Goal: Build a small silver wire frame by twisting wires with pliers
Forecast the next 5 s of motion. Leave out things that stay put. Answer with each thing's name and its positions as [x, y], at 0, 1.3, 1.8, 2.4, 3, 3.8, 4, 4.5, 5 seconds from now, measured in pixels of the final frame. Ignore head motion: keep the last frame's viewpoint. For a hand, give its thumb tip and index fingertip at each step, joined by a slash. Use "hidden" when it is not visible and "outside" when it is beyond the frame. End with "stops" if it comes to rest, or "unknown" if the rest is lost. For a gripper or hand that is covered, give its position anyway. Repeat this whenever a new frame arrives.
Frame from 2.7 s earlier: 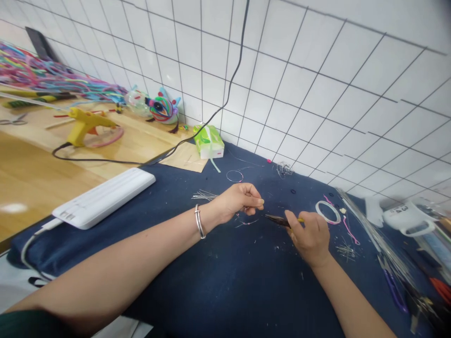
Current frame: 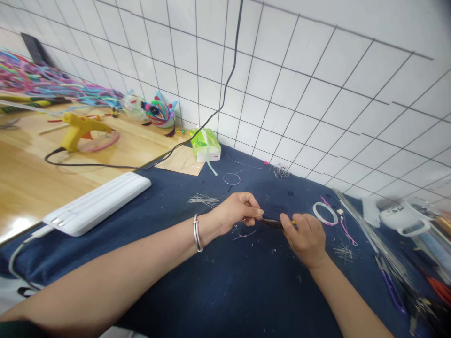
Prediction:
yellow-handled needle-nose pliers: [280, 224] [282, 226] [281, 227] [280, 225] [279, 227] [279, 228] [279, 228] [279, 228] [292, 219]
small silver wire frame: [247, 228] [258, 218] [257, 218] [255, 215] [255, 217] [255, 218] [256, 218] [255, 218] [254, 222]
left hand: [264, 213]/[258, 211] [266, 213]/[265, 211] [264, 210]/[264, 212] [264, 210]/[263, 213] [262, 213]/[263, 217] [263, 214]/[263, 218] [263, 214]/[263, 219] [263, 214]/[263, 219] [264, 204]/[261, 206]
right hand: [288, 224]/[282, 218] [284, 225]/[281, 224] [281, 226]/[283, 223] [277, 230]/[282, 220] [276, 229]/[281, 226] [277, 230]/[278, 226] [277, 230]/[277, 226] [276, 230]/[277, 226] [281, 222]/[282, 216]

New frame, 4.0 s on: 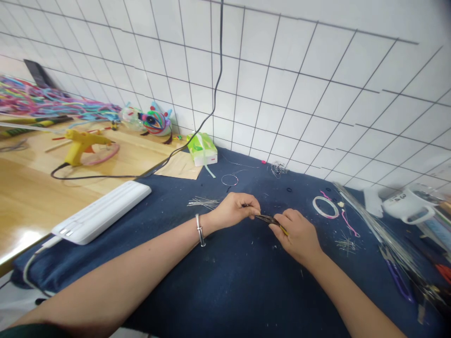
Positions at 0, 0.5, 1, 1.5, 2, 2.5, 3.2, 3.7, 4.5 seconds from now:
yellow-handled needle-nose pliers: [276, 223] [276, 223] [289, 214] [279, 218] [277, 223] [278, 221] [281, 219] [278, 222] [277, 224]
small silver wire frame: [252, 215] [251, 215] [250, 219] [257, 232] [255, 238] [256, 235] [252, 219] stops
left hand: [258, 210]/[259, 215] [259, 211]/[259, 215] [258, 201]/[256, 203] [266, 211]/[263, 214] [264, 216]/[263, 217] [265, 212]/[262, 215] [260, 204]/[258, 205] [261, 209]/[260, 212] [259, 210]/[260, 214]
right hand: [274, 225]/[275, 222] [273, 225]/[275, 222] [278, 218]/[279, 211] [271, 223]/[270, 222] [269, 227]/[268, 226] [272, 225]/[270, 225] [278, 223]/[277, 216] [276, 227]/[274, 221] [275, 227]/[274, 222]

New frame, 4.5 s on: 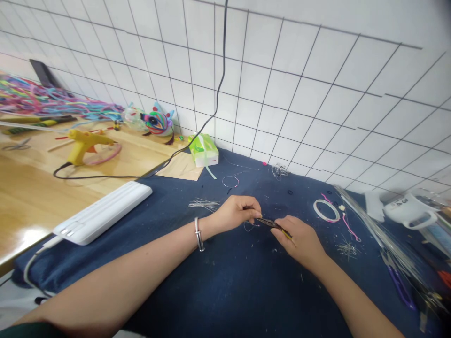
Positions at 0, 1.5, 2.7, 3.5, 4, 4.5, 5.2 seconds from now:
yellow-handled needle-nose pliers: [278, 227] [278, 223] [283, 219] [276, 220] [282, 227] [280, 220] [280, 220]
small silver wire frame: [250, 224] [252, 220] [252, 213] [258, 231] [264, 248] [264, 244] [263, 243]
left hand: [260, 213]/[260, 218] [259, 208]/[258, 210] [256, 198]/[256, 203] [258, 204]/[257, 210] [269, 220]/[266, 226] [269, 217]/[267, 223] [266, 221]/[266, 226]
right hand: [276, 231]/[274, 226] [276, 226]/[273, 233] [280, 224]/[281, 217] [271, 234]/[271, 230] [274, 232]/[274, 230] [273, 232]/[272, 235] [276, 234]/[270, 232]

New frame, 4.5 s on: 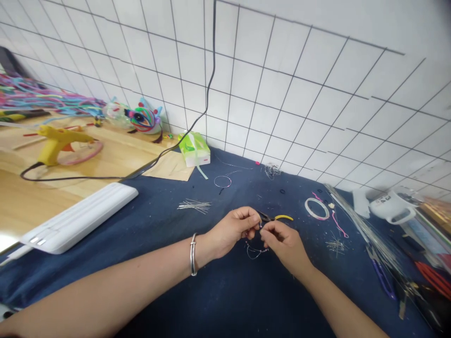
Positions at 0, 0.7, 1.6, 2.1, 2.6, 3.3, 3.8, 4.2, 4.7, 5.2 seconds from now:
small silver wire frame: [256, 245] [255, 244] [251, 257] [251, 254] [249, 257] [252, 254] [252, 254] [253, 251] [257, 249] [257, 247]
left hand: [261, 218]/[258, 224] [257, 221]/[258, 226] [255, 234]/[252, 242] [257, 234]/[257, 243] [254, 235]/[249, 240] [256, 230]/[250, 238] [255, 230]/[253, 237] [256, 230]/[256, 237] stops
right hand: [265, 233]/[264, 236] [267, 234]/[261, 233] [261, 245]/[255, 246] [261, 241]/[255, 243] [262, 246]/[255, 241] [262, 238]/[256, 241] [260, 238]/[260, 244] [263, 236]/[264, 243] [265, 237]/[266, 245] [265, 235]/[264, 241]

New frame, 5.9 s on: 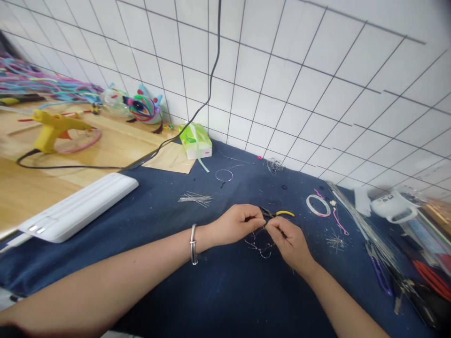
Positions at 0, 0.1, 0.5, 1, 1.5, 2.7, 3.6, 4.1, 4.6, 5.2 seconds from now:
yellow-handled needle-nose pliers: [275, 215] [275, 215] [275, 215] [276, 220] [283, 219] [276, 226] stops
small silver wire frame: [260, 241] [260, 239] [264, 239] [252, 223] [257, 216] [255, 216] [256, 214] [257, 217] [259, 213] [260, 212]
left hand: [262, 221]/[259, 229] [262, 217]/[260, 226] [264, 217]/[263, 223] [257, 205]/[255, 212] [258, 209]/[257, 213] stops
right hand: [271, 228]/[268, 234] [272, 228]/[268, 232] [277, 222]/[273, 229] [276, 227]/[278, 213] [284, 223]/[280, 218] [278, 232]/[276, 219] [279, 233]/[276, 219] stops

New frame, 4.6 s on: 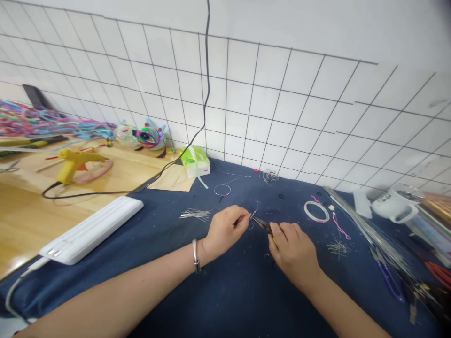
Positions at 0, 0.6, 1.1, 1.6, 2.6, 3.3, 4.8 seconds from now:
small silver wire frame: [252, 221] [253, 220] [253, 221] [253, 223] [254, 224] [243, 224] [259, 239]
left hand: [247, 216]/[248, 219] [248, 217]/[248, 221] [249, 219]/[249, 222] [246, 214]/[245, 220] [249, 218]/[250, 221] [243, 206]/[242, 216] [254, 222]/[256, 229]
right hand: [274, 238]/[272, 225] [275, 238]/[271, 225] [274, 239]/[271, 226] [276, 237]/[274, 224] [274, 238]/[272, 226] [277, 237]/[275, 225] [274, 233]/[265, 231]

